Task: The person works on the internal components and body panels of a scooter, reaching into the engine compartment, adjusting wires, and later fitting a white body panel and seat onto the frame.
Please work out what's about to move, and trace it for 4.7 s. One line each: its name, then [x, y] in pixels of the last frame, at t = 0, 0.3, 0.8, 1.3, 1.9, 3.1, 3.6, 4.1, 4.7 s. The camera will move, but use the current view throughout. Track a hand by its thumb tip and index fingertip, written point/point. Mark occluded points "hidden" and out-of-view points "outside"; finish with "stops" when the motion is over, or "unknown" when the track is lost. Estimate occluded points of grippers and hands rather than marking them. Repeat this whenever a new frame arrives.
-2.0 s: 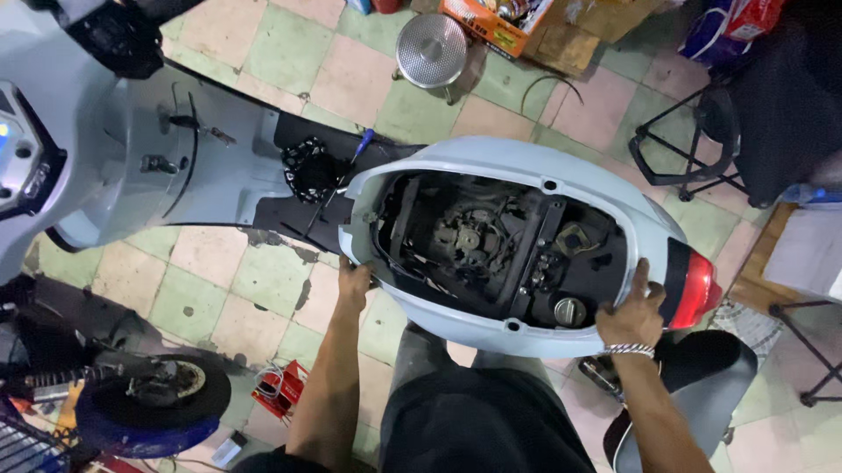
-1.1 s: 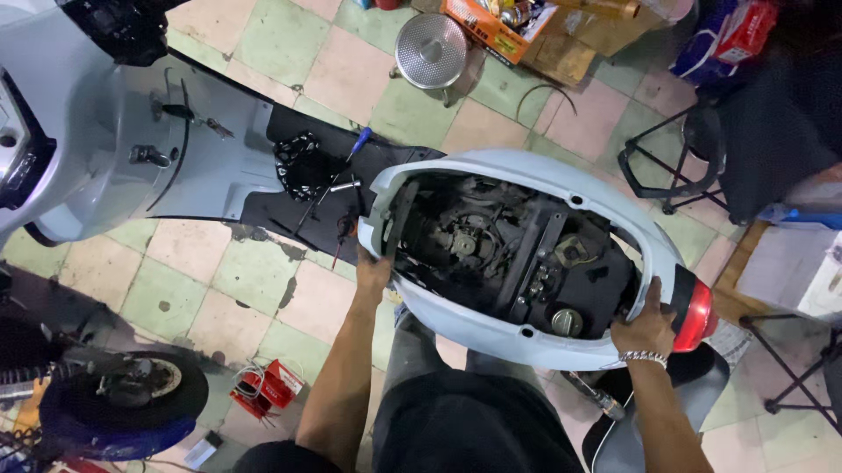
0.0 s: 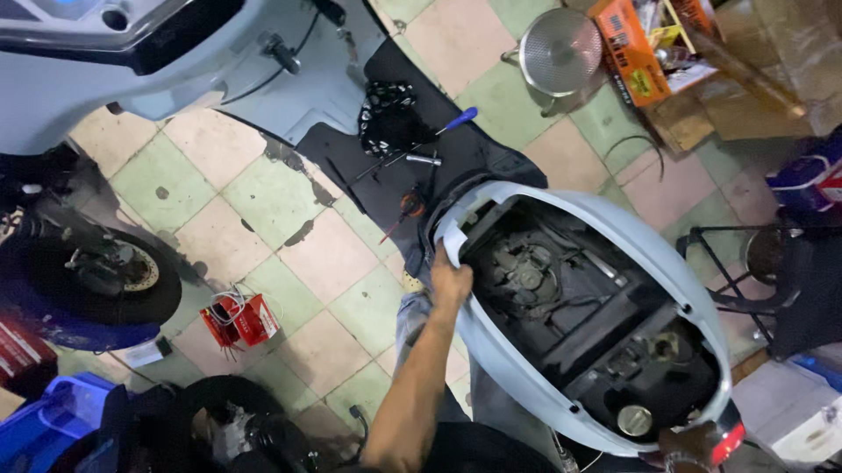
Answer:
pale blue-white scooter rear body panel with red tail light: [585, 322] [585, 318] [572, 311] [566, 322] [559, 310] [608, 353] [617, 354] [626, 358] [611, 387]
left hand: [460, 266]/[441, 235] [448, 262]/[428, 235] [445, 260]/[422, 232] [445, 268]/[421, 241] [440, 264]/[418, 236] [650, 286]/[637, 275] [642, 289]/[629, 289] [564, 399]/[550, 382] [536, 424]/[543, 392]
right hand: [656, 418]/[729, 410] [652, 414]/[716, 410] [652, 411]/[699, 410] [479, 353]/[498, 335] [474, 343]/[489, 336] [668, 432]/[719, 416] [677, 430]/[705, 419] [659, 433]/[705, 424] [554, 419]/[578, 396]

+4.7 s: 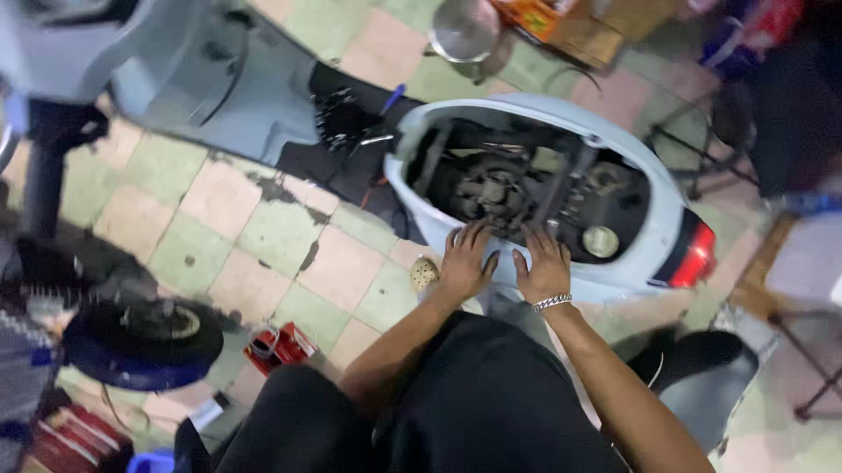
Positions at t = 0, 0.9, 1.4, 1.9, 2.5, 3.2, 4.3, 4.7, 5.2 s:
pale blue-white scooter rear body panel with red tail light: [542, 200] [499, 191] [490, 162] [492, 141] [487, 133] [485, 134] [484, 129] [488, 139] [497, 141]
left hand: [497, 257]/[490, 227] [420, 259]/[419, 261] [403, 161]/[403, 155] [414, 143]/[414, 141] [412, 134]/[413, 132] [412, 137]/[408, 132] [411, 129]/[410, 133] [416, 139]/[407, 143] [379, 159]/[393, 165]
right hand: [515, 253]/[526, 226] [446, 230]/[458, 206] [392, 130]/[407, 127] [411, 117]/[413, 125] [414, 126]/[418, 131] [417, 129]/[419, 133] [415, 117]/[418, 119] [416, 110]/[419, 115] [413, 115]/[421, 134]

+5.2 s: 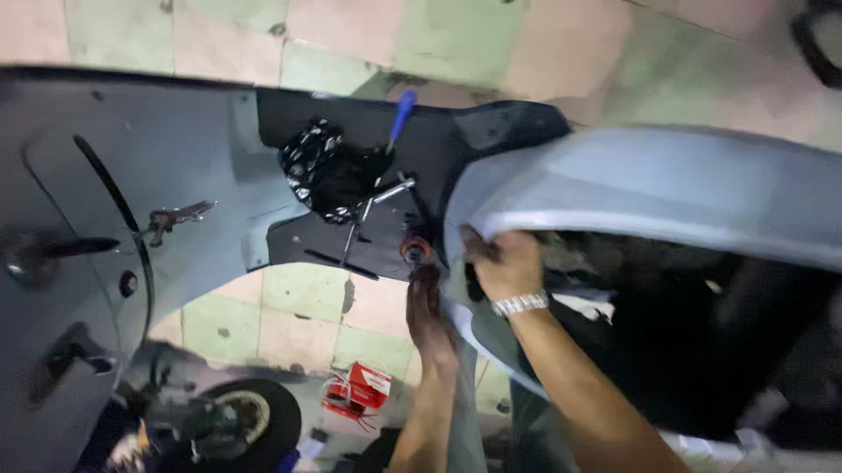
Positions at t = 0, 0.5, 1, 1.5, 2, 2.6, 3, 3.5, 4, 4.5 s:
pale blue-white scooter rear body panel with red tail light: [651, 282] [801, 346] outside outside outside outside outside outside [678, 328] [677, 377]
left hand: [417, 283]/[436, 269] [485, 306]/[436, 287] outside outside outside outside [822, 448]/[791, 431] [571, 395]/[502, 398] [508, 350]/[469, 331] [492, 370]/[429, 364]
right hand: [462, 231]/[484, 256] [535, 367]/[540, 354] outside outside/[822, 379] [797, 331]/[764, 317] [841, 340]/[802, 341] outside [812, 415]/outside [600, 226]/[574, 183] [564, 240]/[545, 171]

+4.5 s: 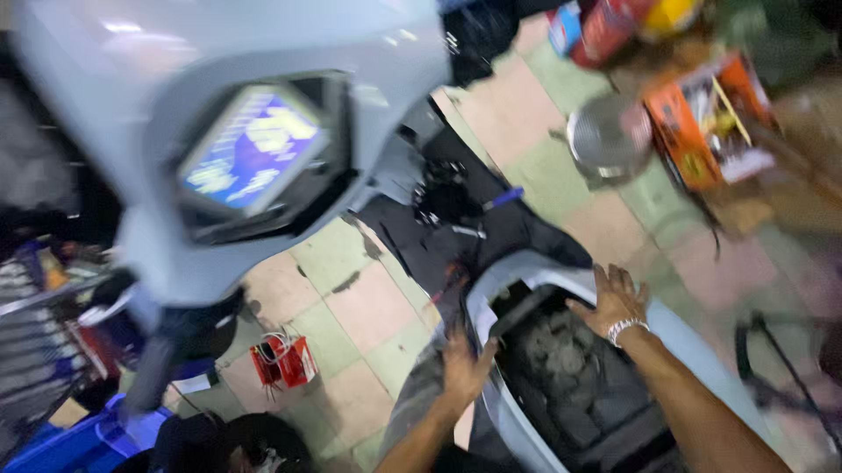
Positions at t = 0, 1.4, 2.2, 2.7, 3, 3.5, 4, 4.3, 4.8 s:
pale blue-white scooter rear body panel with red tail light: [605, 374] [561, 332] stops
left hand: [493, 339]/[459, 312] [149, 324]/[136, 319] [162, 328]/[147, 323] [172, 331]/[157, 327] [171, 323]/[159, 322] [175, 333]/[155, 335] [189, 343]/[172, 345] [194, 342]/[178, 345] [197, 345]/[179, 343]
right hand: [579, 297]/[592, 257] [546, 74]/outside [543, 58]/outside [539, 57]/outside [547, 72]/outside [549, 50]/outside [539, 36]/outside [551, 26]/outside [562, 2]/outside

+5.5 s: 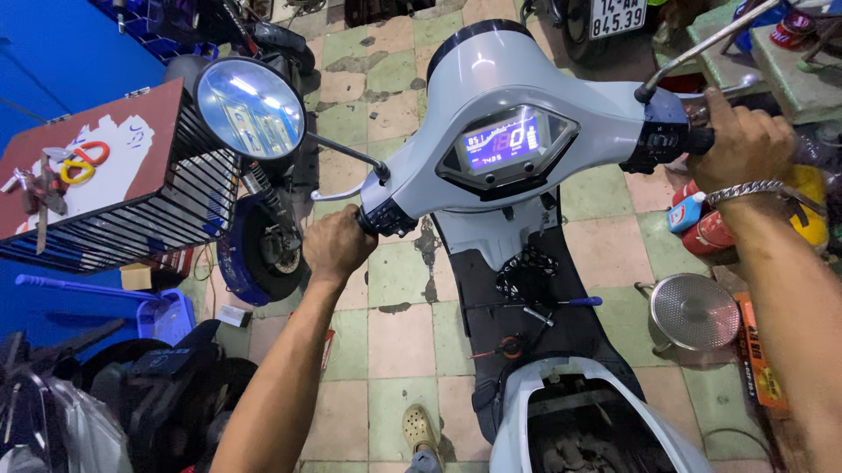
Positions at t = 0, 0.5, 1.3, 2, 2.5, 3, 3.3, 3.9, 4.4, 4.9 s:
right hand: [707, 144]/[717, 108] [713, 147]/[722, 107] [699, 171]/[713, 86] [699, 157]/[716, 89] [700, 157]/[719, 93] [697, 158]/[721, 98] [699, 158]/[719, 94] [687, 168]/[717, 89] [691, 166]/[717, 89] [694, 168]/[720, 90]

